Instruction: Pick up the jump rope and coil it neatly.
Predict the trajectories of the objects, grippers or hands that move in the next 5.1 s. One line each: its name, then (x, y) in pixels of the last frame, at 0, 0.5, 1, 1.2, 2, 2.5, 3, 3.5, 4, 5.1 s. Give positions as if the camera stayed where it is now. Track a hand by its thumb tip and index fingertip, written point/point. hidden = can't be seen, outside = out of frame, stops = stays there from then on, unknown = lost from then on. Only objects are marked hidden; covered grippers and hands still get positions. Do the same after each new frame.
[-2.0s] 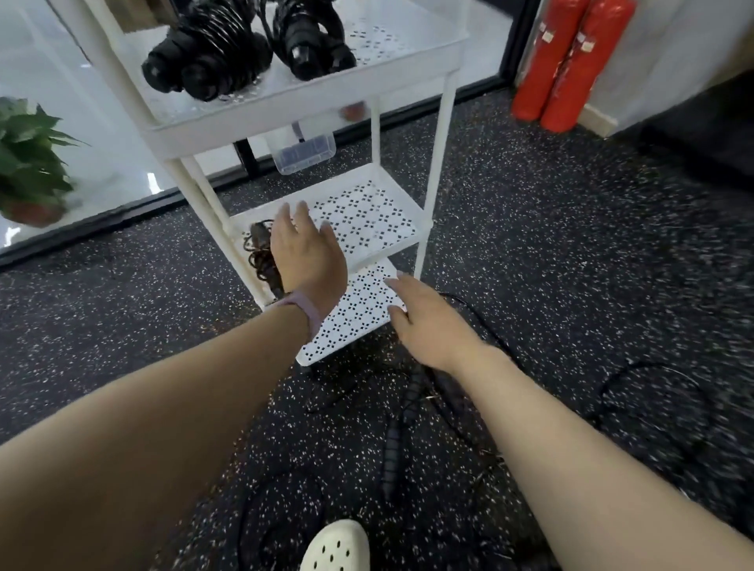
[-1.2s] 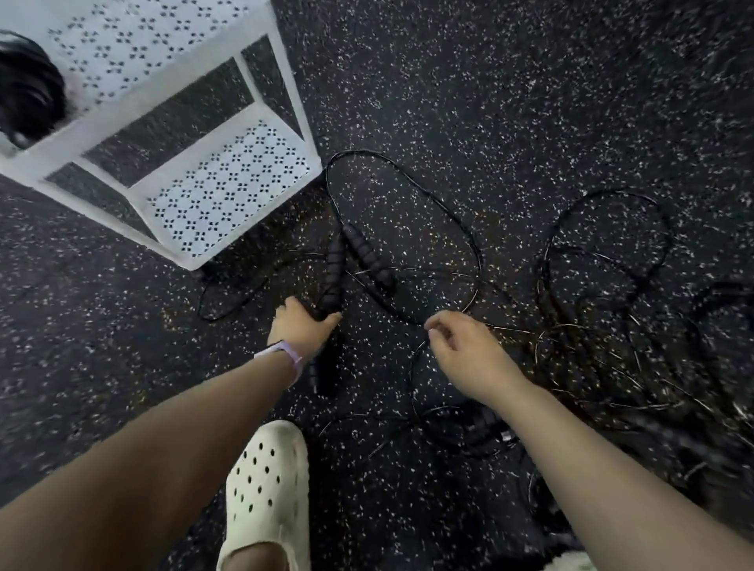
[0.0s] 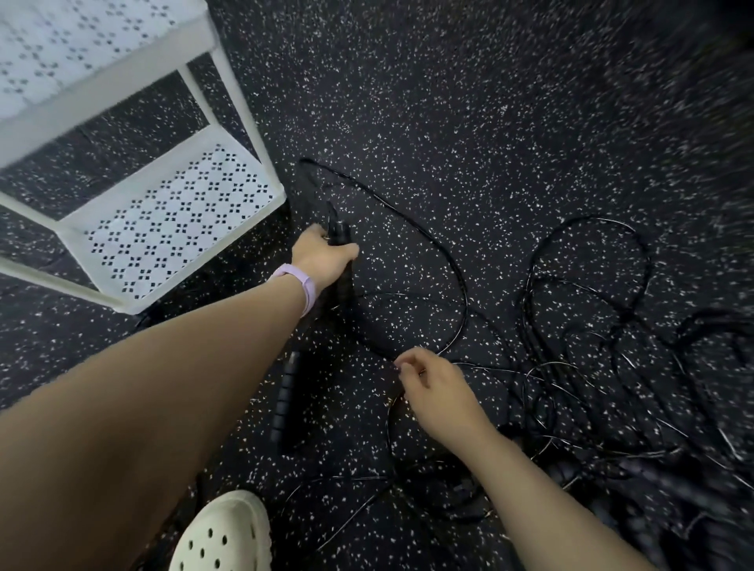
black jump rope with ribbed foam handles: (341, 259) (469, 277) hidden hidden hidden hidden hidden hidden hidden hidden
left hand: (355, 249)/(341, 243) (504, 217)/(507, 202) unknown
right hand: (404, 363)/(392, 367) (523, 206)/(460, 233) unknown

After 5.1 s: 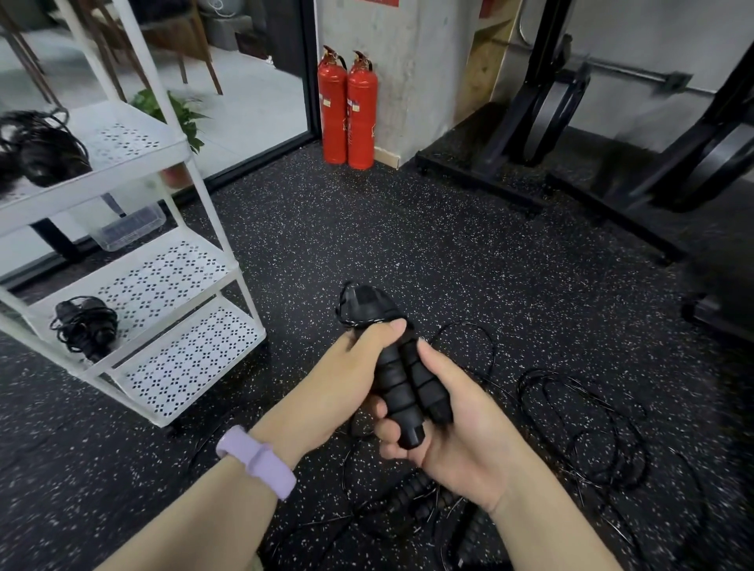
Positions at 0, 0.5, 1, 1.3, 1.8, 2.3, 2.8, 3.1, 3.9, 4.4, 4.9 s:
black jump rope with ribbed foam handles: (396, 363) (398, 335) (379, 348) (394, 351) (392, 349) (382, 341) (399, 335) (413, 327) (399, 457) (392, 455) (449, 324)
left hand: (402, 321)/(407, 351) (403, 320)/(373, 372) (392, 317)/(381, 359) (394, 313)/(397, 359) (393, 316)/(373, 365) (401, 340)/(391, 375) (406, 329)/(384, 374) (404, 361)/(382, 381) (404, 422)/(407, 427) (413, 393)/(407, 411) (402, 365)/(401, 399)
right hand: (404, 340)/(357, 372) (398, 355)/(399, 372) (381, 379)/(388, 371) (421, 335)/(350, 392) (411, 344)/(388, 379) (371, 394)/(386, 353) (425, 334)/(377, 348) (431, 344)/(421, 335) (419, 404)/(413, 448) (419, 401)/(425, 428) (478, 340)/(450, 350)

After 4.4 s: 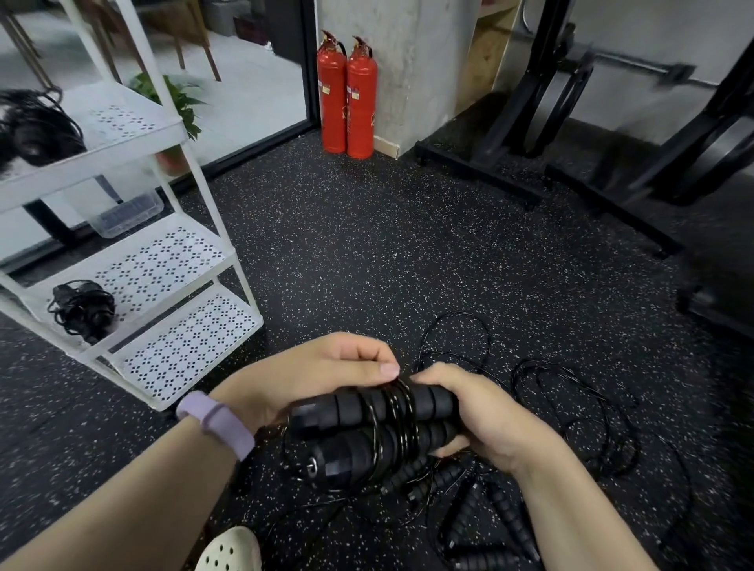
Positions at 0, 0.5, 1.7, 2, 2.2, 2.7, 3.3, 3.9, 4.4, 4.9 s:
black jump rope with ribbed foam handles: (381, 430) (440, 306) (385, 415) (388, 418) (392, 401) (459, 299) (404, 388) (384, 424) (446, 311) (404, 389)
left hand: (402, 371)/(396, 388) (393, 345)/(392, 378) (412, 382)/(395, 376) (406, 358)/(405, 367) (406, 357)/(403, 371) (402, 364)/(392, 401) (398, 372)/(366, 385) (397, 352)/(390, 382) (382, 351)/(385, 387) (399, 394)/(388, 400)
right hand: (409, 379)/(414, 405) (469, 323)/(441, 332) (411, 368)/(431, 394) (428, 362)/(433, 391) (433, 348)/(433, 375) (498, 314)/(467, 322) (423, 352)/(434, 374) (418, 368)/(414, 389) (482, 329)/(459, 335) (422, 357)/(431, 380)

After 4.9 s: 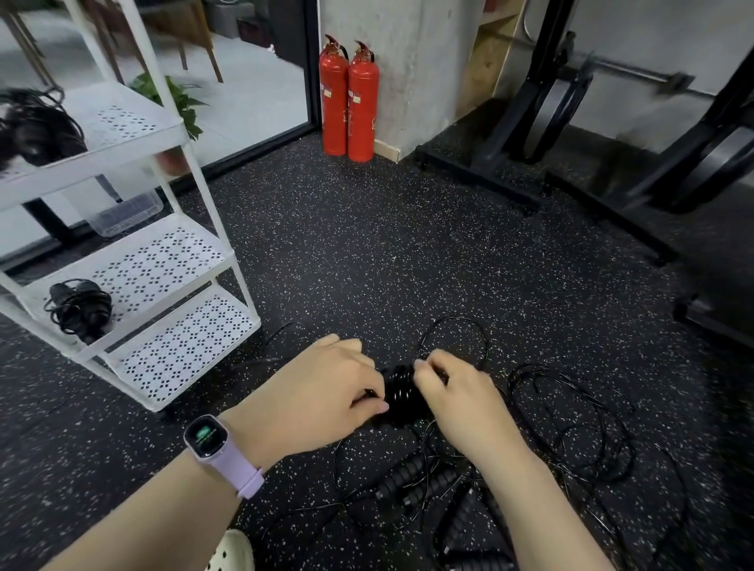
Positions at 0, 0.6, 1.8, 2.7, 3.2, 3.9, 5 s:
black jump rope with ribbed foam handles: (401, 394) (403, 398) (422, 358) (403, 341) (404, 339) (405, 336) (426, 345)
left hand: (395, 400)/(384, 405) (385, 349)/(370, 381) (386, 401)/(402, 389) (354, 290)/(360, 328) (348, 296)/(368, 321) (357, 306)/(369, 301) (390, 336)/(401, 318)
right hand: (419, 362)/(428, 385) (436, 361)/(429, 380) (456, 337)/(452, 364) (461, 331)/(445, 367) (458, 332)/(438, 321) (462, 328)/(444, 316) (479, 334)/(460, 350)

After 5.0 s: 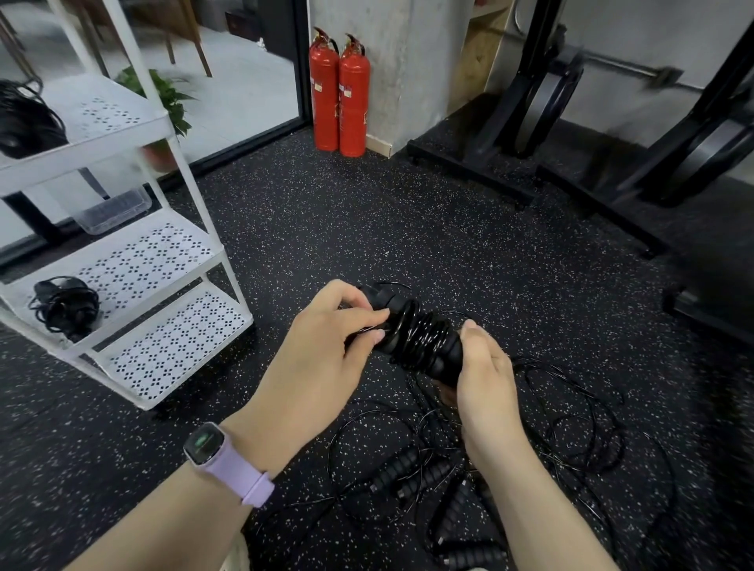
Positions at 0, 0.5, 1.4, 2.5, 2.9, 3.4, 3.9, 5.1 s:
black jump rope with ribbed foam handles: (415, 336) (402, 341) (404, 347) (400, 343) (400, 347) (409, 340) (406, 331) (396, 335)
left hand: (378, 328)/(390, 309) (369, 322)/(378, 308) (372, 324)/(372, 334) (368, 320)/(371, 323) (366, 318)/(369, 320) (373, 341)/(385, 306) (334, 290)/(371, 284) (312, 286)/(359, 320)
right hand: (468, 324)/(449, 341) (449, 325)/(419, 339) (449, 334)/(424, 348) (442, 331)/(420, 335) (440, 335)/(415, 351) (448, 330)/(421, 345) (449, 331)/(425, 347) (441, 337)/(407, 353)

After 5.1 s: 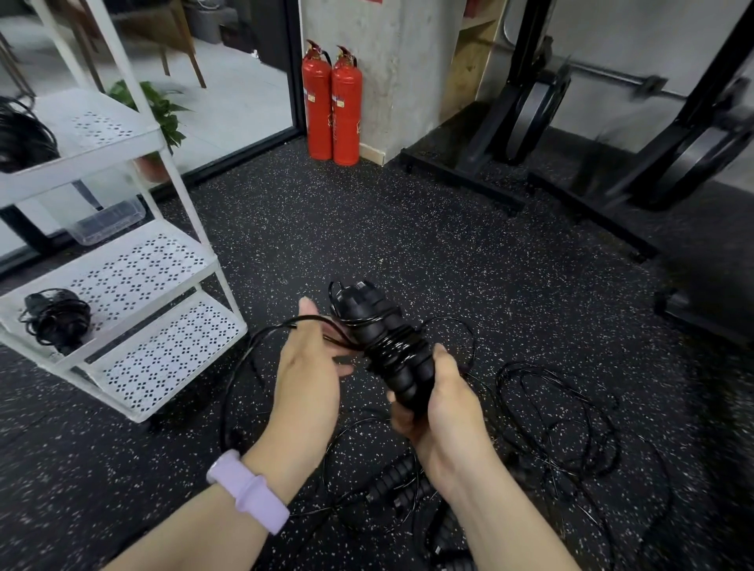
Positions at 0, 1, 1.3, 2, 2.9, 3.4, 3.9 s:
black jump rope with ribbed foam handles: (386, 344) (370, 417) (359, 452) (403, 323) (372, 386) (378, 383) (385, 336)
left hand: (302, 297)/(350, 329) (395, 364)/(382, 376) (372, 347)/(343, 362) (359, 341)/(349, 339) (360, 335)/(381, 348) (365, 330)/(370, 354) (348, 315)/(361, 339)
right hand: (431, 345)/(398, 362) (381, 387)/(368, 388) (387, 393)/(364, 422) (449, 319)/(396, 335) (394, 365)/(381, 357) (424, 342)/(414, 327) (349, 369)/(418, 304)

